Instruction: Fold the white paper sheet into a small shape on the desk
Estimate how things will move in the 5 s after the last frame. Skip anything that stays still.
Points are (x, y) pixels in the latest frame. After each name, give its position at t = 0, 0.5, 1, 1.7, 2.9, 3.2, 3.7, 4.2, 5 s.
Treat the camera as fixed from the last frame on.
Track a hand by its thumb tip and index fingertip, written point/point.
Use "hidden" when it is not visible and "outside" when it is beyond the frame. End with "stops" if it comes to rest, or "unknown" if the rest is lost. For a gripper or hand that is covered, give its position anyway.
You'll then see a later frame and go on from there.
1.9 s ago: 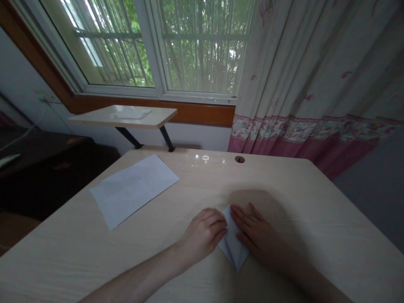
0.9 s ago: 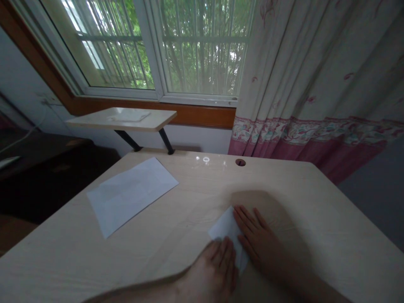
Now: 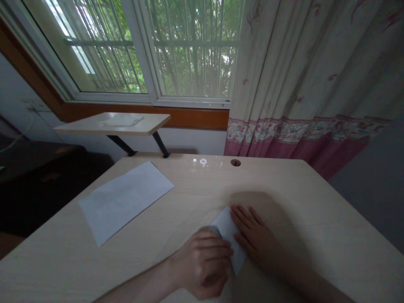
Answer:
folded white origami paper: (230, 236) (230, 238) (231, 238) (234, 240) (231, 244) (228, 239) (230, 221) (232, 227) (236, 241)
left hand: (228, 272)/(236, 267) (224, 237)/(229, 227) (224, 238)/(230, 227) (226, 243)/(232, 236) (232, 266)/(231, 247) (231, 273)/(230, 245) (219, 226)/(218, 227) (214, 221)/(213, 230) (223, 239)/(233, 225)
right hand: (238, 235)/(230, 213) (239, 236)/(232, 216) (239, 236)/(231, 215) (245, 222)/(238, 220) (246, 227)/(240, 230) (251, 224)/(244, 224) (248, 225)/(244, 219) (247, 220)/(246, 218) (247, 222)/(241, 209)

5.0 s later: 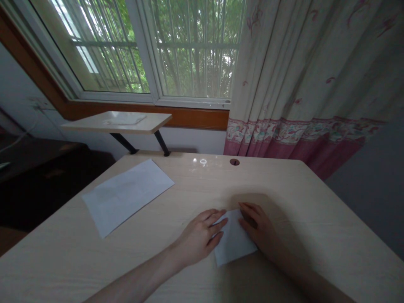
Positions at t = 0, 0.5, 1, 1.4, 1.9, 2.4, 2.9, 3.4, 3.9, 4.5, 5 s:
folded white origami paper: (233, 237) (225, 229) (226, 229) (225, 230) (226, 230) (226, 230) (226, 231) (227, 232) (231, 231) (231, 226) (236, 224)
left hand: (221, 234)/(230, 221) (221, 232)/(223, 217) (220, 230)/(228, 212) (221, 231)/(228, 212) (223, 250)/(226, 220) (224, 259)/(227, 219) (215, 231)/(224, 222) (216, 229)/(221, 214) (225, 271)/(228, 238) (228, 252)/(236, 249) (232, 254)/(240, 252)
right hand: (244, 218)/(238, 206) (238, 229)/(225, 219) (239, 228)/(228, 219) (238, 229)/(227, 219) (238, 240)/(229, 220) (238, 238)/(230, 219) (239, 234)/(231, 220) (246, 227)/(234, 218) (247, 223)/(237, 215) (246, 219)/(239, 210) (247, 214)/(246, 220)

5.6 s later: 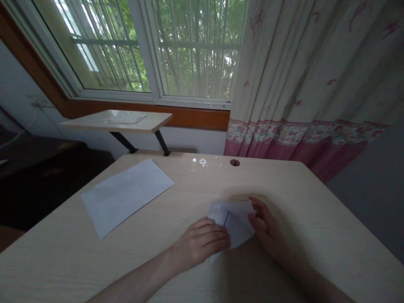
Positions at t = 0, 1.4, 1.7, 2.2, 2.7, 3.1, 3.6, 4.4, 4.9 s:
folded white origami paper: (232, 225) (236, 215) (237, 215) (235, 217) (232, 213) (232, 213) (233, 213) (231, 230) (233, 236)
left hand: (224, 247)/(232, 245) (223, 241)/(223, 237) (227, 239)/(229, 228) (227, 236)/(228, 230) (225, 231)/(224, 229) (224, 231)/(223, 227) (223, 236)/(226, 231) (207, 230)/(215, 217) (218, 214)/(223, 208)
right hand: (252, 215)/(248, 201) (254, 222)/(251, 217) (252, 224)/(251, 222) (250, 226)/(248, 224) (245, 224)/(245, 212) (245, 219)/(251, 207) (242, 218)/(257, 195) (247, 215)/(248, 206) (245, 218)/(240, 207)

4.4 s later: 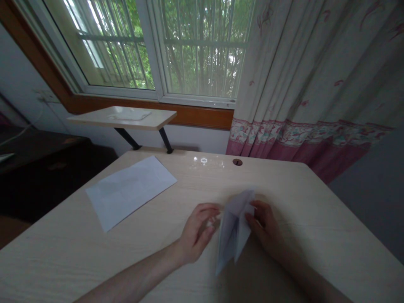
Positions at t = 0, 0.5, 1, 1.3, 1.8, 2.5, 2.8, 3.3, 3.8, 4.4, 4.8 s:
folded white origami paper: (234, 229) (235, 234) (234, 237) (232, 237) (232, 239) (232, 241) (232, 237) (232, 236) (231, 229) (230, 223) (231, 221)
left hand: (211, 228)/(219, 215) (222, 212)/(226, 206) (226, 217)/(229, 215) (229, 221)/(227, 223) (231, 226)/(219, 229) (225, 222)/(227, 222) (220, 223)/(231, 225) (223, 229)/(230, 231) (220, 230)/(229, 226) (210, 241)/(230, 225) (208, 246)/(230, 226)
right hand: (250, 214)/(251, 205) (247, 217)/(243, 206) (245, 221)/(241, 208) (244, 221)/(240, 208) (244, 224)/(243, 206) (242, 224)/(234, 218) (245, 227)/(232, 223) (251, 242)/(233, 229) (240, 239)/(229, 217) (241, 252)/(227, 234) (234, 272)/(228, 237)

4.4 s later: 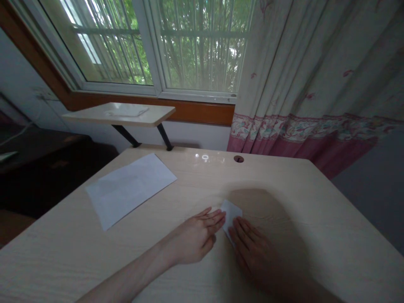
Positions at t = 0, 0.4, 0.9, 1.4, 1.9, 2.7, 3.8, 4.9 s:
folded white origami paper: (231, 221) (232, 219) (233, 223) (232, 225) (232, 226) (231, 235) (230, 236) (230, 231)
left hand: (210, 239)/(230, 223) (208, 244)/(231, 224) (213, 251)/(229, 224) (218, 253)/(235, 234) (221, 227)/(227, 220) (224, 239)/(219, 221) (222, 224)/(220, 221) (221, 219)/(221, 214)
right hand: (242, 250)/(228, 232) (235, 270)/(229, 236) (248, 280)/(235, 261) (249, 224)/(236, 216) (246, 225)/(234, 217) (247, 229)/(238, 221) (244, 225)/(239, 226) (244, 222)/(235, 217)

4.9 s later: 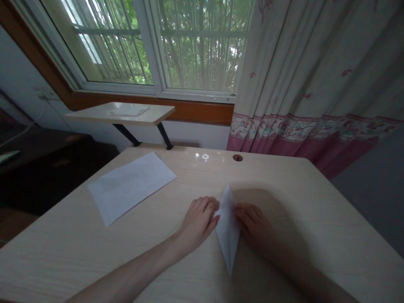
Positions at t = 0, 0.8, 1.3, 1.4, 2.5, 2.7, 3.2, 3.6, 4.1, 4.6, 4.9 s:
folded white origami paper: (228, 227) (228, 231) (228, 228) (228, 228) (226, 226) (227, 226) (227, 227) (225, 224) (225, 221) (229, 220) (230, 219)
left hand: (219, 216)/(219, 212) (224, 231)/(229, 217) (224, 233)/(229, 216) (225, 233)/(229, 216) (219, 233)/(223, 224) (218, 232)/(222, 224) (221, 228)/(221, 218) (223, 235)/(224, 209) (221, 233)/(222, 214) (222, 232)/(229, 232) (228, 236)/(228, 233)
right hand: (241, 219)/(233, 215) (238, 235)/(228, 218) (236, 233)/(227, 216) (235, 233)/(227, 216) (239, 226)/(229, 219) (241, 225)/(232, 220) (242, 227)/(231, 220) (242, 234)/(231, 228) (241, 235)/(231, 230) (242, 231)/(233, 230) (241, 230)/(233, 230)

